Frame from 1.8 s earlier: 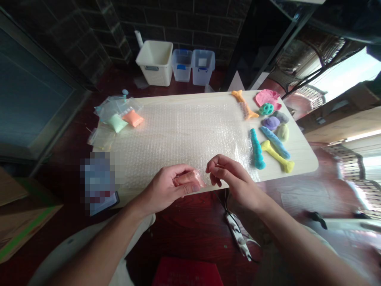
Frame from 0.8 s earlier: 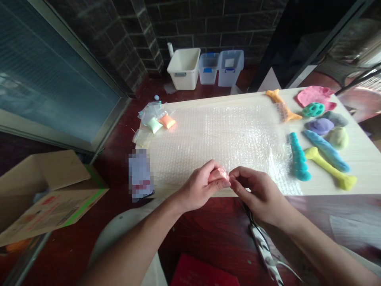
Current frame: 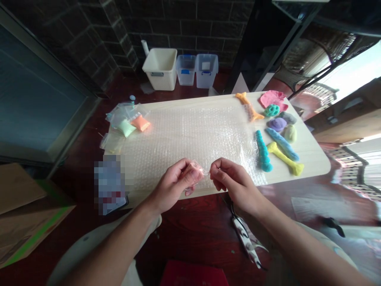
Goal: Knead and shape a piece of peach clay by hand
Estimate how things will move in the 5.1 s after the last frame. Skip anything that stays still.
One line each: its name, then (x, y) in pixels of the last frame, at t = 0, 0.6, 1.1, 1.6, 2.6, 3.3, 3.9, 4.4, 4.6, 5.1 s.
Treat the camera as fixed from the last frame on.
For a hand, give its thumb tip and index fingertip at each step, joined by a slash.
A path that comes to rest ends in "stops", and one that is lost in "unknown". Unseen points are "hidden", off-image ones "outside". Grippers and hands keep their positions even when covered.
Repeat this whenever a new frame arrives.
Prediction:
peach clay in clear wrapper: (194, 171) (196, 176) (197, 170) (192, 172) (196, 170) (198, 169) (198, 174) (199, 170) (201, 170) (199, 177)
left hand: (199, 171)/(196, 177) (205, 180)/(197, 184) (204, 175)/(200, 177) (201, 173)/(200, 180) (203, 175)/(204, 171) (198, 169)/(202, 166) (191, 175)/(198, 175) (193, 166)/(195, 162) (199, 171)/(203, 167) (194, 169)/(200, 161)
right hand: (212, 169)/(212, 177) (205, 179)/(203, 187) (207, 173)/(210, 181) (205, 180)/(193, 170) (206, 172)/(207, 176) (206, 175)/(210, 175) (207, 177)/(208, 182) (207, 172)/(211, 176) (210, 168)/(213, 174) (209, 171)/(214, 187)

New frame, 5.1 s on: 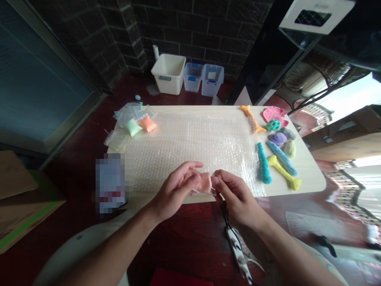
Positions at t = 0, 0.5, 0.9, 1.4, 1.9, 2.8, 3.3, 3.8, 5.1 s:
peach clay in clear wrapper: (204, 183) (205, 174) (207, 177) (205, 181) (202, 164) (201, 172) (209, 185) (206, 179) (193, 174)
left hand: (200, 175)/(204, 167) (194, 169)/(196, 162) (195, 172)/(198, 164) (196, 170)/(202, 164) (207, 179)/(209, 185) (194, 179)/(186, 193) (199, 187)/(194, 201) (193, 177)/(187, 190) (189, 162)/(197, 160)
right hand: (214, 178)/(217, 194) (221, 171)/(219, 184) (218, 174)/(220, 185) (217, 176)/(220, 190) (213, 175)/(212, 184) (227, 169)/(220, 162) (219, 176)/(222, 177) (222, 172)/(223, 180) (198, 190)/(199, 200)

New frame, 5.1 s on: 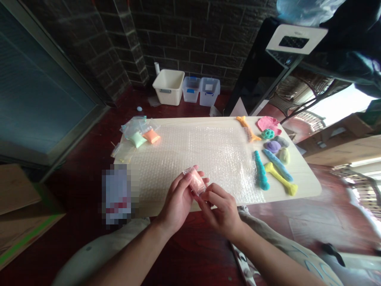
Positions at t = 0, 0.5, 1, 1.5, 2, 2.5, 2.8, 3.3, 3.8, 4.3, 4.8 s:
peach clay in clear wrapper: (196, 183) (178, 187) (175, 183) (180, 177) (188, 180) (206, 173) (203, 176) (203, 183) (202, 189) stops
left hand: (192, 172)/(199, 170) (181, 156)/(173, 174) (170, 156)/(174, 173) (177, 154)/(181, 168) (188, 158)/(189, 168) (197, 170)/(199, 171) (197, 169)/(195, 169) (198, 176)/(191, 168) (200, 181)/(196, 174) (207, 179)/(203, 192) (203, 177)/(199, 194)
right hand: (201, 198)/(202, 208) (195, 207)/(194, 213) (192, 204)/(190, 209) (190, 199)/(191, 204) (196, 193)/(196, 185) (218, 170)/(215, 181) (211, 182)/(209, 185) (215, 191)/(202, 179) (208, 183)/(208, 190) (212, 177)/(213, 186) (207, 184)/(210, 193)

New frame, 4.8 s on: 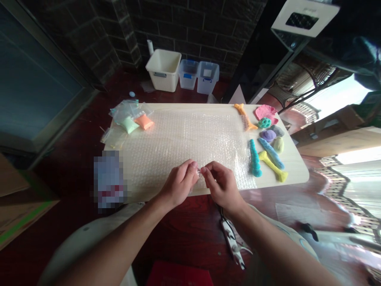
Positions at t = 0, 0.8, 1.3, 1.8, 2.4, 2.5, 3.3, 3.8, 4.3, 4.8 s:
peach clay in clear wrapper: (197, 174) (196, 180) (195, 169) (198, 171) (198, 161) (197, 160) (196, 162) (199, 157) (204, 159) (206, 162)
left hand: (197, 163)/(193, 179) (196, 161)/(191, 185) (195, 159)/(194, 169) (195, 159)/(193, 166) (198, 160)/(191, 152) (197, 159)/(191, 152) (198, 162)/(192, 153) (188, 153)/(189, 151) (196, 159)/(196, 157) (201, 165)/(199, 161)
right hand: (201, 170)/(204, 179) (202, 166)/(203, 177) (204, 168)/(208, 178) (204, 164)/(209, 180) (205, 162)/(205, 176) (205, 162)/(206, 178) (205, 161)/(205, 175) (212, 155)/(210, 171) (215, 154)/(212, 168) (215, 152)/(211, 170)

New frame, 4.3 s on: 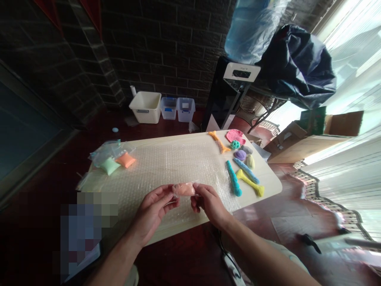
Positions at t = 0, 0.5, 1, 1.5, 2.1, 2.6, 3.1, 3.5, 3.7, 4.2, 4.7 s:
peach clay in clear wrapper: (185, 190) (186, 192) (184, 194) (183, 194) (184, 192) (166, 210) (171, 207) (173, 209) (172, 208) (175, 205) (176, 206)
left hand: (176, 192)/(177, 189) (181, 197)/(181, 192) (178, 199)/(175, 191) (175, 200)/(175, 192) (170, 189)/(171, 184) (169, 191)/(169, 201) (185, 209)/(170, 214) (180, 213)/(172, 215) (175, 208)/(172, 215) (178, 200)/(177, 205) (177, 201)/(177, 207)
right hand: (194, 183)/(194, 197) (193, 181)/(193, 200) (189, 186)/(194, 211) (190, 184)/(194, 207) (190, 186)/(195, 200) (171, 212)/(177, 228) (182, 210)/(177, 198) (182, 217)/(171, 212) (179, 221)/(171, 218) (180, 212)/(181, 210) (178, 213)/(180, 205)

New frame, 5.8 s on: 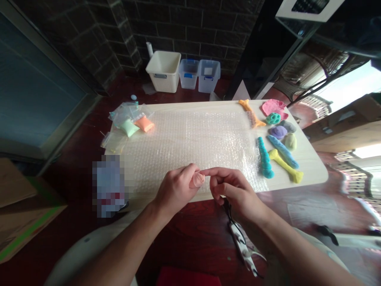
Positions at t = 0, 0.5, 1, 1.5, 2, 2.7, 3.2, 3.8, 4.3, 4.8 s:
peach clay in clear wrapper: (198, 180) (196, 181) (198, 184) (187, 190) (182, 197) (172, 206) (194, 198) (209, 171) (206, 171) (206, 169)
left hand: (201, 173)/(196, 181) (201, 175)/(198, 177) (202, 182)/(201, 182) (193, 189)/(197, 175) (184, 191)/(194, 173) (178, 198)/(187, 176) (197, 192)/(205, 176) (215, 175)/(211, 170) (213, 174)/(212, 158) (214, 172)/(207, 169)
right hand: (213, 189)/(200, 175) (213, 190)/(200, 178) (210, 194)/(198, 180) (205, 210)/(188, 190) (197, 222)/(182, 191) (183, 239)/(168, 216) (202, 224)/(191, 197) (218, 180)/(217, 167) (215, 190)/(210, 167) (217, 191)/(211, 167)

